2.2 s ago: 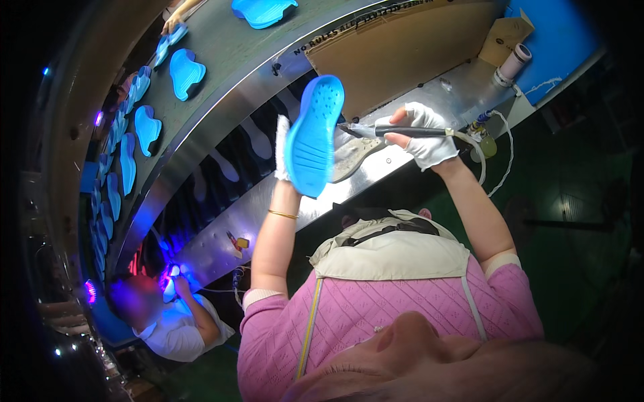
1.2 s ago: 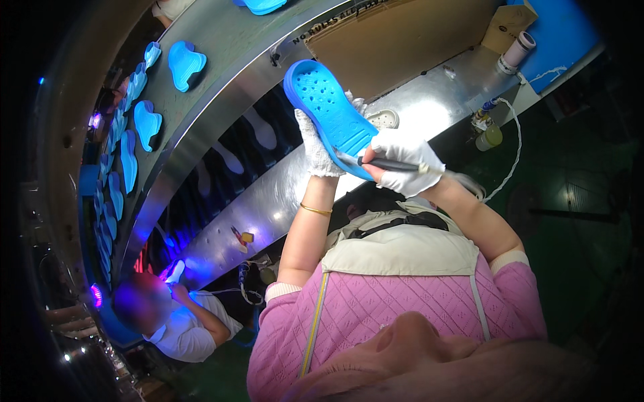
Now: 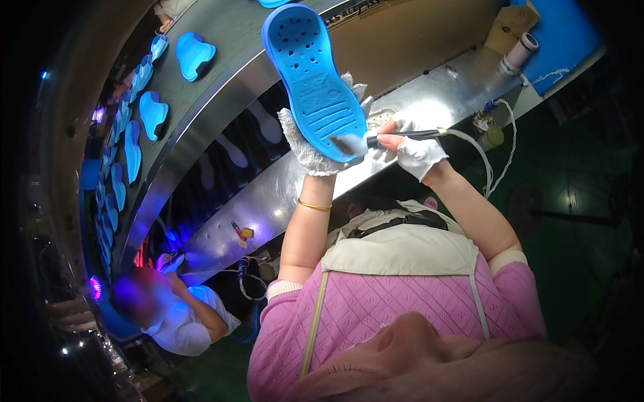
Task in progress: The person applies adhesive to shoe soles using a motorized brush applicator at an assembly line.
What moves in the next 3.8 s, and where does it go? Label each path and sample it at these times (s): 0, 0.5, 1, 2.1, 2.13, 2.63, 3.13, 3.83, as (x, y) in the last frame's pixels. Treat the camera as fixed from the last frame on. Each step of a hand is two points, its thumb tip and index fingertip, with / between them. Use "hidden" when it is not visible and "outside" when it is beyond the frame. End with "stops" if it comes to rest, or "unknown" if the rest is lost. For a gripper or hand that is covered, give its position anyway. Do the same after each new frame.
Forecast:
brush applicator with hose: (392, 139) (391, 153) (390, 133) (421, 96) (422, 94) (442, 86) (458, 97) (417, 94)
blue shoe sole: (316, 86) (323, 86) (374, 104) (361, 90) (361, 88) (354, 45) outside outside
blue shoe sole: outside outside outside outside outside outside outside (254, 89)
left hand: (279, 110)/(325, 74) (279, 92)/(334, 71) (344, 80)/(358, 92) (328, 82)/(364, 86) (327, 82)/(363, 84) (316, 35)/(360, 36) outside (144, 70)/(162, 61)
right hand: (377, 144)/(376, 140) (384, 160)/(385, 155) (379, 157)/(377, 146) (410, 105)/(414, 98) (409, 107)/(412, 101) (434, 87)/(437, 82) (442, 103)/(449, 93) (397, 94)/(407, 89)

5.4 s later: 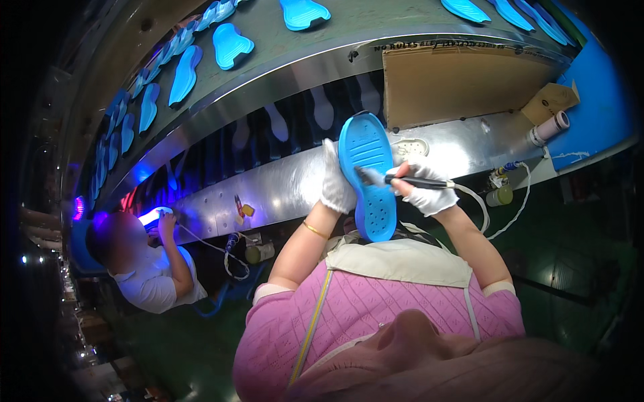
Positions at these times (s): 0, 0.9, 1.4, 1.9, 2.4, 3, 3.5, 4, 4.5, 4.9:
brush applicator with hose: (402, 181) (406, 174) (407, 176) (404, 178) (434, 155) (412, 162) (396, 187) (409, 176) (413, 181) (404, 180)
blue shoe sole: (369, 176) (321, 125) (371, 126) (370, 143) (330, 105) (383, 167) (358, 145) (358, 145) (364, 116) (354, 110)
left hand: (326, 140)/(372, 136) (277, 146)/(351, 100) (339, 120)/(371, 112) (381, 115)/(383, 124) (290, 105)/(329, 92) (350, 141)/(389, 141) (319, 128)/(365, 116) (307, 129)/(363, 114) (317, 131)/(371, 109) (304, 128)/(364, 104)
right hand: (394, 182)/(396, 176) (395, 181)/(401, 172) (393, 189)/(395, 181) (390, 193)/(390, 186) (424, 164)/(430, 156) (401, 157)/(408, 150) (388, 190)/(388, 182) (398, 179)/(398, 175) (399, 183)/(399, 177) (396, 178)/(392, 175)

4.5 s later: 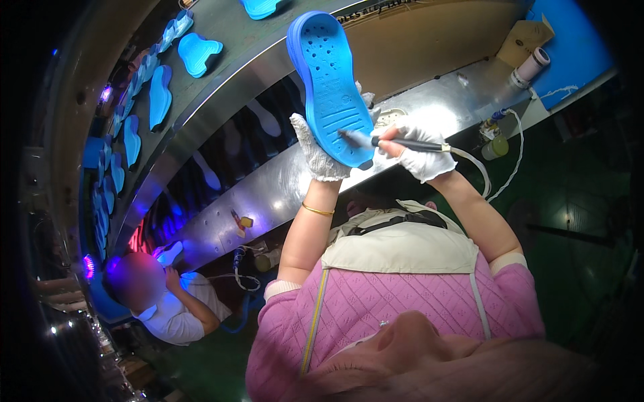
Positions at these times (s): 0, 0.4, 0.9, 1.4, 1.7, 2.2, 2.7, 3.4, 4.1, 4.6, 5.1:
brush applicator with hose: (396, 143) (387, 143) (391, 162) (385, 149) (377, 146) (417, 126) (425, 91) (429, 81) (445, 90) (427, 97) (359, 117)
blue shoe sole: (331, 90) (318, 87) (328, 88) (334, 83) (364, 94) (383, 111) (369, 102) (345, 75) outside stops
blue shoe sole: (262, 6) (262, 6) (262, 6) (262, 6) (262, 6) (262, 6) (262, 6) (262, 6) outside (263, 157) (333, 172)
left hand: (288, 116)/(338, 83) (274, 116)/(329, 79) (280, 101)/(338, 78) (284, 85)/(345, 73) (325, 73)/(350, 84) (356, 84)/(372, 94) (333, 89)/(378, 95) (308, 73)/(350, 67) (300, 4)/(298, 4) (178, 88)/(214, 105) (279, 143)/(327, 116)
right hand: (384, 148)/(382, 142) (378, 144)/(374, 141) (379, 171)/(377, 165) (375, 161)/(376, 153) (371, 159)/(368, 153) (399, 142)/(399, 133) (416, 94)/(419, 87) (420, 89)/(422, 83) (436, 93)/(444, 83) (416, 96)/(424, 87) (342, 120)/(350, 112)

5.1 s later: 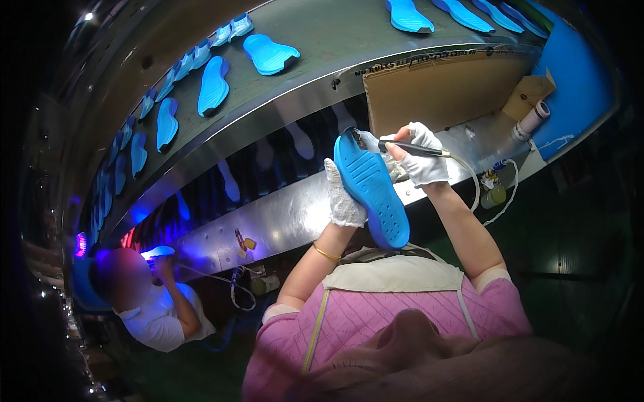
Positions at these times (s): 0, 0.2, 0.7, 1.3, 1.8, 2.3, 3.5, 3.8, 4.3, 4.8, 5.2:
brush applicator with hose: (401, 146) (387, 165) (389, 196) (395, 203) (399, 193) (398, 196) (413, 175) (410, 178) (402, 178) (382, 212) (396, 190)
blue shoe sole: (372, 189) (373, 187) (362, 190) (349, 169) (318, 154) (340, 143) (340, 141) (336, 176) (367, 184) (345, 171) (342, 171)
left hand: (324, 159)/(367, 145) (326, 160)/(363, 148) (322, 154)/(360, 151) (313, 169)/(360, 151) (278, 176)/(339, 126) (302, 164)/(359, 129) (321, 120)/(351, 126) (314, 148)/(352, 150) (330, 160)/(366, 155) (309, 154)/(349, 143) (298, 157)/(349, 141)
right hand: (387, 147)/(394, 141) (376, 165)/(382, 157) (381, 200)/(385, 194) (384, 208)/(386, 200) (391, 198)/(391, 192) (389, 206)/(389, 200) (403, 188)/(404, 181) (401, 182)/(404, 173) (386, 178)/(392, 169) (371, 214)/(371, 203) (383, 193)/(383, 188)

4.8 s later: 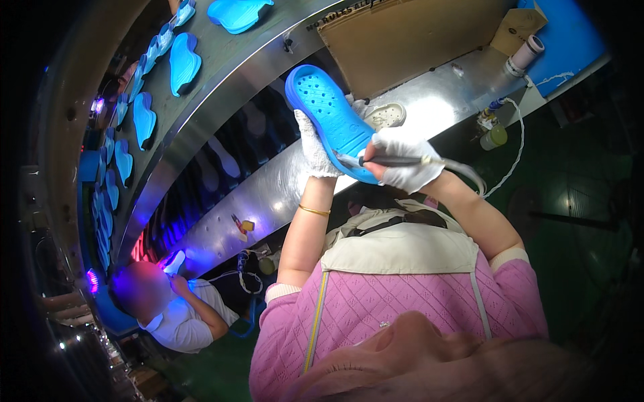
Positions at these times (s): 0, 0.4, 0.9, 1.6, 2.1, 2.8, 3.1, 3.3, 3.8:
brush applicator with hose: (382, 161) (394, 135) (396, 141) (381, 159) (373, 158) (393, 140) (437, 73) (401, 144) (427, 95)
blue shoe sole: (335, 124) (332, 124) (327, 93) (319, 91) (352, 98) (369, 117) (365, 123) (354, 117) (350, 114)
left hand: (293, 113)/(335, 93) (281, 118)/(334, 91) (285, 122)/(334, 84) (271, 111)/(326, 80) (310, 87)/(344, 93) (338, 98)/(370, 106) (326, 108)/(376, 112) (314, 109)/(357, 107) (312, 118)/(353, 113)
right hand: (371, 164)/(369, 153) (381, 140)/(380, 135) (380, 152)/(380, 145) (369, 172)/(369, 165) (365, 168)/(361, 166) (386, 151)/(388, 142) (423, 72)/(427, 67) (392, 154)/(390, 147) (416, 104)/(417, 100)

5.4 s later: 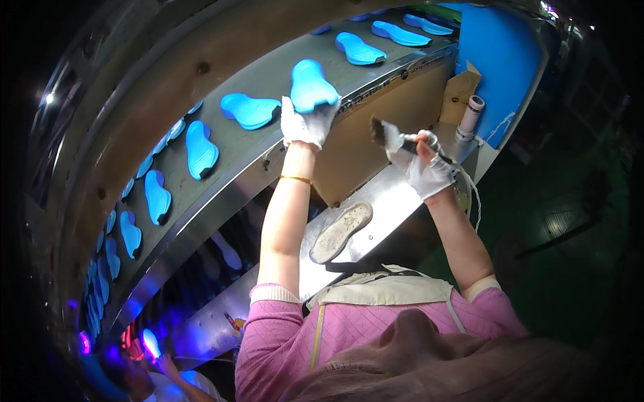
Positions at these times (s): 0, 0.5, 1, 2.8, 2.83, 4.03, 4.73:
brush applicator with hose: (413, 147) (386, 183) (379, 186) (377, 224) stops
blue shoe sole: (312, 86) (338, 78) (338, 78) (338, 78) (338, 78) hidden hidden
blue shoe sole: (250, 111) (257, 105) (261, 199) (345, 229) (343, 226) (324, 197) (339, 204)
left hand: (291, 98)/(321, 83) (278, 119)/(271, 108) (188, 166)/(190, 177) (326, 227)/(339, 218) (322, 226)/(338, 215) (299, 220)/(328, 183) (332, 181)/(336, 188)
right hand: (421, 146)/(422, 141) (372, 189)/(377, 179) (367, 188)/(373, 183) (373, 229)/(372, 226) (371, 225)/(371, 222) (373, 237)/(369, 230) (372, 237)/(370, 232)

